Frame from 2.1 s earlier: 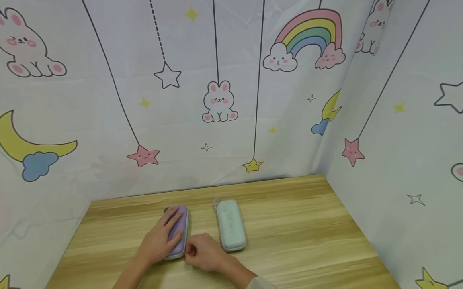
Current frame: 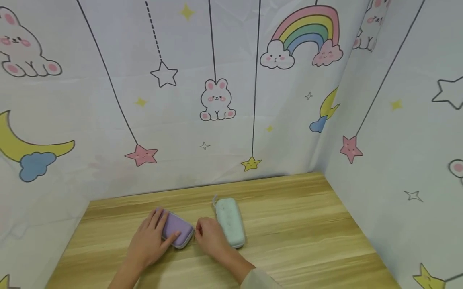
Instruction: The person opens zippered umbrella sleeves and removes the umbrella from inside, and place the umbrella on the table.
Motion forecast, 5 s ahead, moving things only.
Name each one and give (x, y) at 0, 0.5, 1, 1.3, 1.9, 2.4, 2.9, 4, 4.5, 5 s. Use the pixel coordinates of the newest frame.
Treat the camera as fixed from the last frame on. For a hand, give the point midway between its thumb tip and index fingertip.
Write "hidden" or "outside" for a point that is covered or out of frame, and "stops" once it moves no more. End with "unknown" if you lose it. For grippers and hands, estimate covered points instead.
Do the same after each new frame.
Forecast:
right hand: (194, 230) (193, 232) (192, 236) (191, 238) (189, 240) (193, 236) (194, 234) (192, 234) stops

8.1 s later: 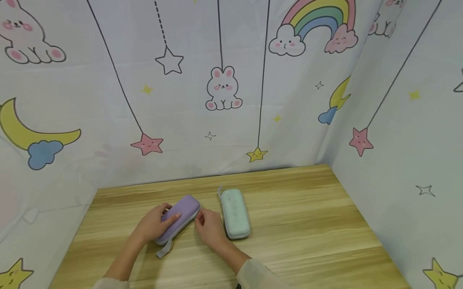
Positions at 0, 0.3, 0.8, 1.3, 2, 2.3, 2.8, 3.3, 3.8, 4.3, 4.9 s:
left hand: (174, 210) (174, 210) (174, 210) (175, 211) (174, 210) (175, 210) (176, 209) (177, 210) (175, 208) (158, 219) (161, 216)
right hand: (194, 219) (191, 222) (189, 225) (182, 232) (180, 234) (184, 226) (191, 211) (191, 207) (192, 207) (192, 207) (191, 212)

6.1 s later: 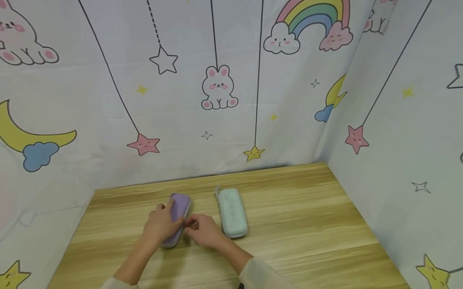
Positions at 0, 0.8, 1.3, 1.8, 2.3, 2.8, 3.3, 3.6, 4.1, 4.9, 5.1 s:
purple zippered umbrella case: (175, 220) (176, 220) (176, 220) (174, 220) (172, 219) (170, 219) (167, 219) (165, 219) stops
left hand: (175, 207) (174, 208) (174, 207) (172, 206) (168, 204) (163, 203) (157, 203) (152, 203) (145, 198) (139, 207) (138, 208)
right hand: (183, 225) (185, 212) stops

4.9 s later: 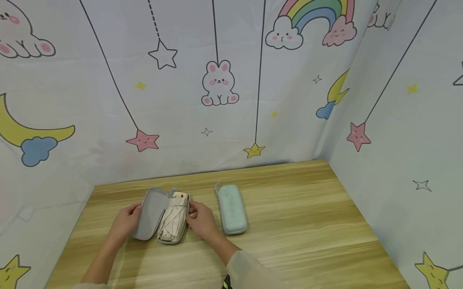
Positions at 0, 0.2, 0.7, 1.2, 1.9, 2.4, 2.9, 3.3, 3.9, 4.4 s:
left hand: (138, 203) (138, 204) (137, 210) stops
right hand: (186, 208) (186, 208) (186, 208) (185, 207) (177, 212) stops

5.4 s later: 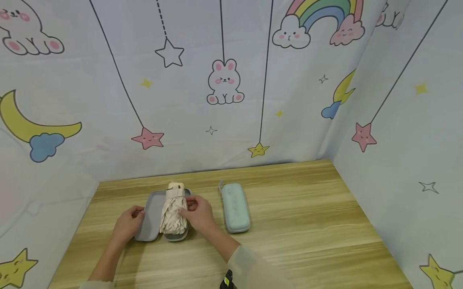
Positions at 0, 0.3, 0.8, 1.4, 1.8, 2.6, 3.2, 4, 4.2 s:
purple zippered umbrella case: (164, 215) (164, 215) (164, 216) (165, 215) (165, 215) (161, 213) (155, 214) stops
folded cream umbrella: (174, 209) (174, 205) (175, 201) (183, 198) (188, 199) (192, 203) (192, 207) (190, 214) (190, 214)
left hand: (142, 209) (142, 208) (142, 208) (141, 208) (142, 207) (138, 206) (131, 207) stops
right hand: (179, 204) (179, 200) (180, 196) (189, 193) (193, 194) (196, 197) (197, 201) (194, 209) (195, 208)

